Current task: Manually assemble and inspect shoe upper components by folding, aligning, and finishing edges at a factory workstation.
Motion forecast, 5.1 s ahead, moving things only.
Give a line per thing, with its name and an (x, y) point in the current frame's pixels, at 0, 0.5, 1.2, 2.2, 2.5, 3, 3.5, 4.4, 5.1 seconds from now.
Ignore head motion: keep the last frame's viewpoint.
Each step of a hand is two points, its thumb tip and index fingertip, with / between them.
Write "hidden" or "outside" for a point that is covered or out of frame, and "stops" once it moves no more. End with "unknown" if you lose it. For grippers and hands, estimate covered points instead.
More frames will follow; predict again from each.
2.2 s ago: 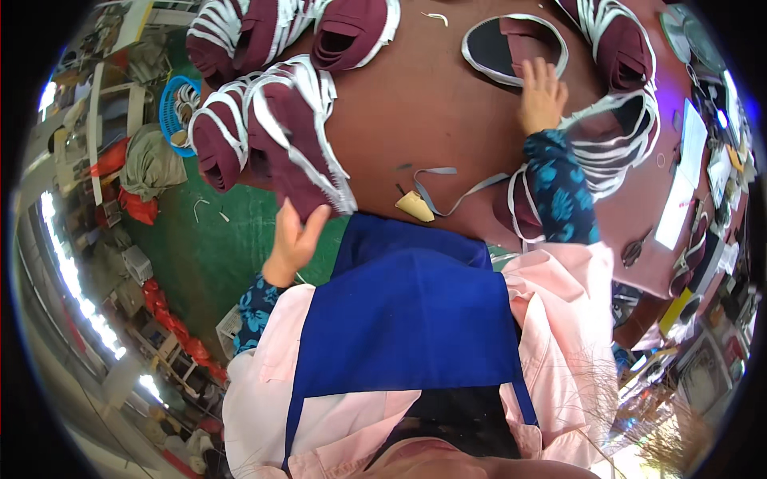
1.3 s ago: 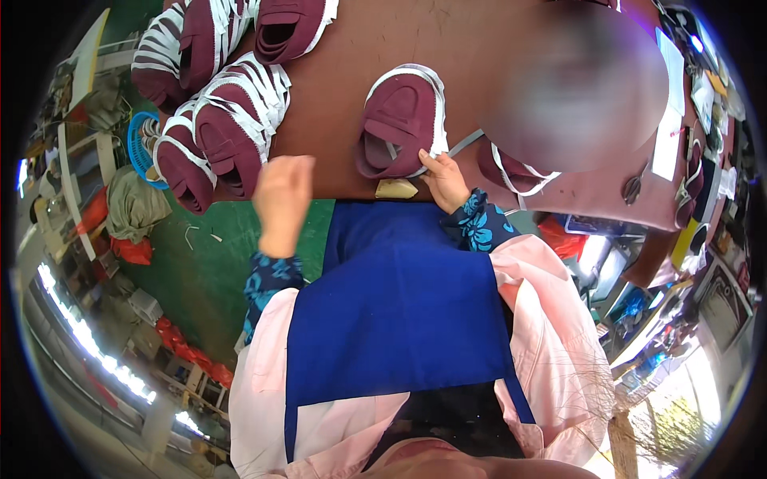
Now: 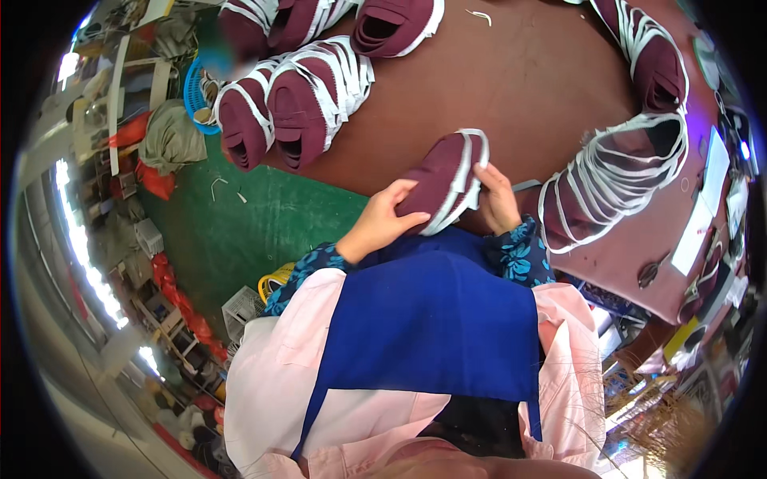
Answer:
nested pair of maroon shoe uppers: (446, 182) (295, 139) (290, 123) stops
small stack of maroon shoe uppers: hidden outside outside (511, 131) (502, 156) (503, 167) (499, 166) (503, 169) (508, 175)
single maroon shoe upper: hidden hidden hidden hidden hidden (421, 143) (410, 163) (425, 160) (425, 159)
left hand: (427, 215)/(423, 189) (306, 181)/(292, 176) (401, 101)/(395, 98) (486, 198)/(488, 176) (480, 209)/(483, 200) (435, 190)/(438, 189) (450, 205)/(448, 192) (447, 177)/(458, 171) (447, 177)/(458, 171)
right hand: (476, 166)/(461, 156) (441, 126)/(429, 123) outside (493, 181)/(486, 169) (508, 189)/(508, 181) (508, 174)/(506, 173) (506, 180)/(507, 182) (473, 186)/(472, 179) (480, 195)/(484, 190)

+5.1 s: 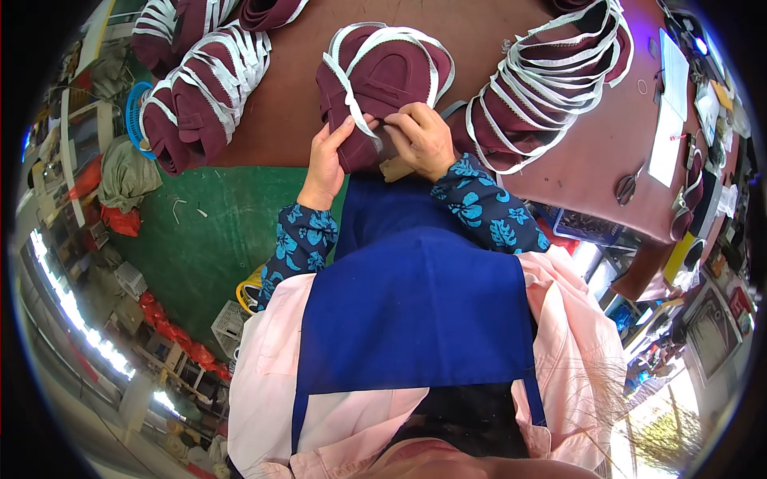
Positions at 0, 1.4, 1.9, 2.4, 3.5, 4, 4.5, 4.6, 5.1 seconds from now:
small stack of maroon shoe uppers: (393, 84) (395, 83) (388, 78) (413, 93) (418, 93) (421, 92) (419, 91) (422, 91) (419, 96)
single maroon shoe upper: (346, 117) (293, 111) stops
gray-brown rubber block: (656, 48) (656, 48) (656, 48) (656, 48) (664, 67) (468, 109) (442, 138) (432, 128) (444, 161)
left hand: (351, 118)/(365, 111) (364, 117)/(377, 117) (393, 146)/(392, 121) (425, 160)/(421, 148) (382, 126)/(389, 131) (393, 114)/(412, 134) (411, 120)/(428, 135) (413, 116)/(431, 132) (414, 119)/(433, 130)
right hand: (393, 128)/(394, 121) (411, 175)/(407, 165) (421, 165)/(424, 159) (547, 119)/(545, 118) (660, 62)/(662, 62) (454, 111)/(451, 112) (434, 136)/(446, 144) (429, 129)/(442, 136) (435, 166)/(445, 173)

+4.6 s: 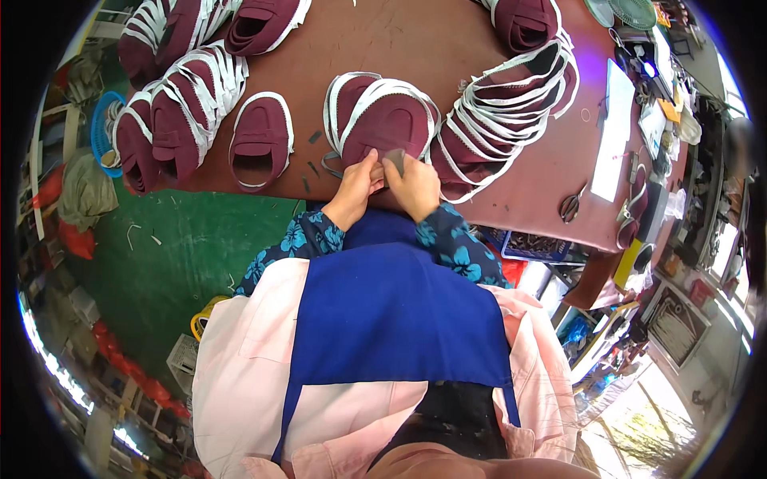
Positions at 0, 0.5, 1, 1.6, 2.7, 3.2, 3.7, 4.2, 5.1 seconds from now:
bunch of maroon shoe uppers: hidden hidden hidden hidden hidden hidden (356, 183) (351, 166) (323, 176)
gray-brown rubber block: (394, 162) (403, 192) (402, 169) (407, 200) (398, 159) (512, 196) (518, 176) stops
left hand: (375, 150)/(390, 165) (375, 153)/(392, 164) (375, 154)/(385, 170) (380, 148)/(391, 164) (372, 150)/(389, 164) (371, 157)/(372, 158) (345, 199)/(342, 173) (362, 199)/(353, 182) (348, 215)/(333, 194)
right hand: (390, 162)/(401, 169) (394, 197)/(402, 203) (396, 168)/(409, 172) (400, 203)/(416, 204) (398, 164)/(415, 169) (520, 201)/(513, 202) (423, 124)/(428, 107) (386, 130)/(396, 122) (407, 118)/(414, 118)

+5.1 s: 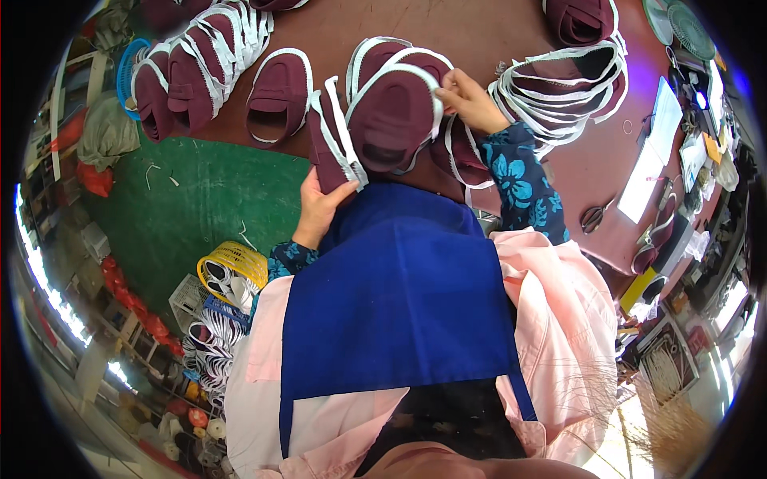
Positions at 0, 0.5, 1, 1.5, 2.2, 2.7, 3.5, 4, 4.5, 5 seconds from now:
small stack of maroon shoe uppers: (398, 102) (410, 82) (405, 100) (396, 99) (389, 96) (387, 98) (390, 102) (387, 102) (384, 95) (376, 105)
bunch of maroon shoe uppers: (334, 139) (370, 139) (237, 124) (274, 94) (274, 94) hidden hidden hidden hidden hidden
single maroon shoe upper: hidden hidden hidden hidden (339, 143) (261, 97) (263, 103) stops
left hand: (358, 182)/(346, 159) (383, 193)/(374, 174) (276, 176)/(269, 165) (312, 131)/(299, 134) (350, 165)/(350, 148) (276, 123)/(264, 122) (373, 75)/(374, 63) (347, 67)/(339, 68) (348, 164)/(355, 153) (386, 165)/(379, 156)
right hand: (436, 92)/(445, 92) (396, 112)/(396, 108) (450, 81)/(452, 74) (421, 77)/(429, 78) (431, 86)/(438, 85) (427, 93)/(435, 94) (423, 106)/(427, 103) (419, 106)/(425, 106) (413, 80)/(420, 79) (403, 98)/(412, 100)

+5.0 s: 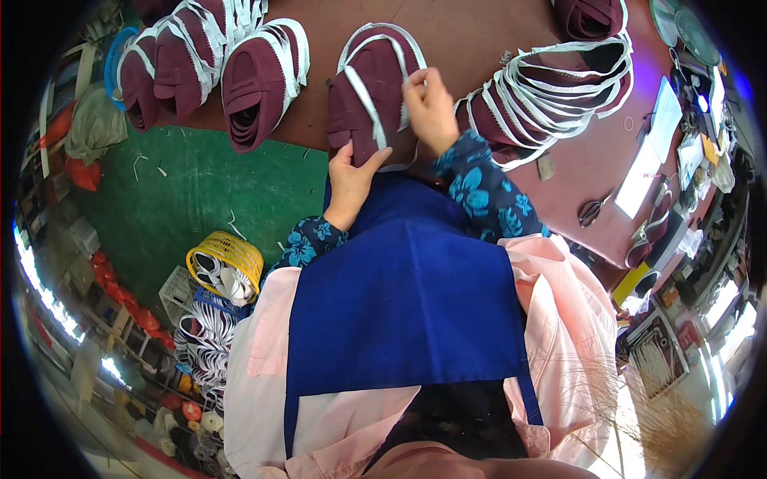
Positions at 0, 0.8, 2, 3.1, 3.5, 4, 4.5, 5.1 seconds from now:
small stack of maroon shoe uppers: (378, 90) (355, 82) outside stops
large stack of maroon shoe uppers: (545, 98) (545, 98) (538, 108) (543, 110) (489, 84) (488, 86) (488, 85) (480, 84)
bunch of maroon shoe uppers: hidden hidden hidden hidden hidden hidden (434, 121) (394, 126)
left hand: (386, 153)/(379, 143) (381, 130)/(357, 114) (408, 72)/(400, 73) (487, 183)/(471, 148) (456, 143)/(455, 121) (451, 147)/(447, 139) (439, 155)/(433, 144) (389, 150)/(380, 123)
right hand: (406, 84)/(415, 86) (404, 76)/(398, 80) (520, 85)/(537, 100) (491, 140)/(476, 114) (497, 156)/(491, 148) (485, 115)/(489, 114) (500, 114)/(503, 114) (494, 117)/(494, 117)

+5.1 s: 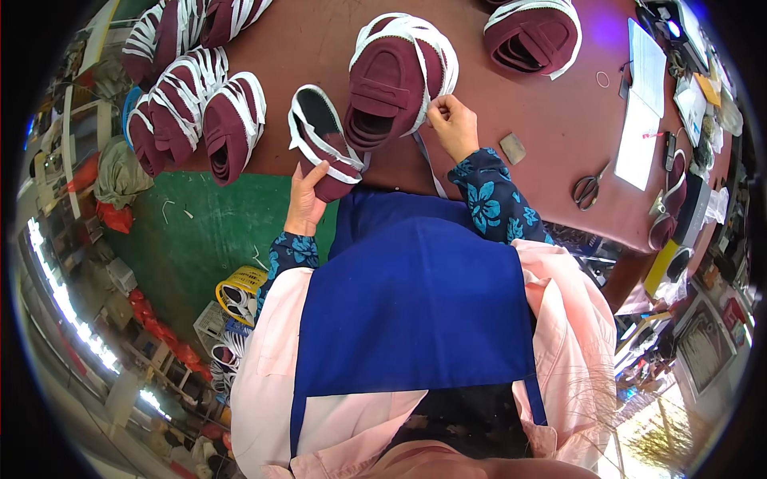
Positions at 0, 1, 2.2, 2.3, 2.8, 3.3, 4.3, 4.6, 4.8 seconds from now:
large stack of maroon shoe uppers: (399, 81) (401, 76) (407, 83) (403, 84) (413, 59) (404, 75) (399, 68) (398, 73) (413, 48)
bunch of maroon shoe uppers: (324, 141) (336, 127) outside outside outside stops
bunch of maroon shoe uppers: hidden hidden hidden hidden (384, 84) (356, 99) (337, 101) (340, 103) (361, 94)
left hand: (330, 164)/(325, 142) (357, 160)/(351, 142) (305, 41)/(289, 22) (303, 26)/(284, 16) (378, 140)/(377, 128) (371, 146)/(366, 125) (350, 127)/(346, 113) (352, 134)/(347, 115) (375, 143)/(369, 124)
right hand: (431, 109)/(433, 110) (410, 111)/(413, 108) (449, 113)/(453, 111) (442, 114)/(444, 114) (408, 108)/(406, 108) (439, 98)/(441, 100) (437, 82)/(439, 80) (445, 81)/(450, 84) (405, 91)/(408, 90)

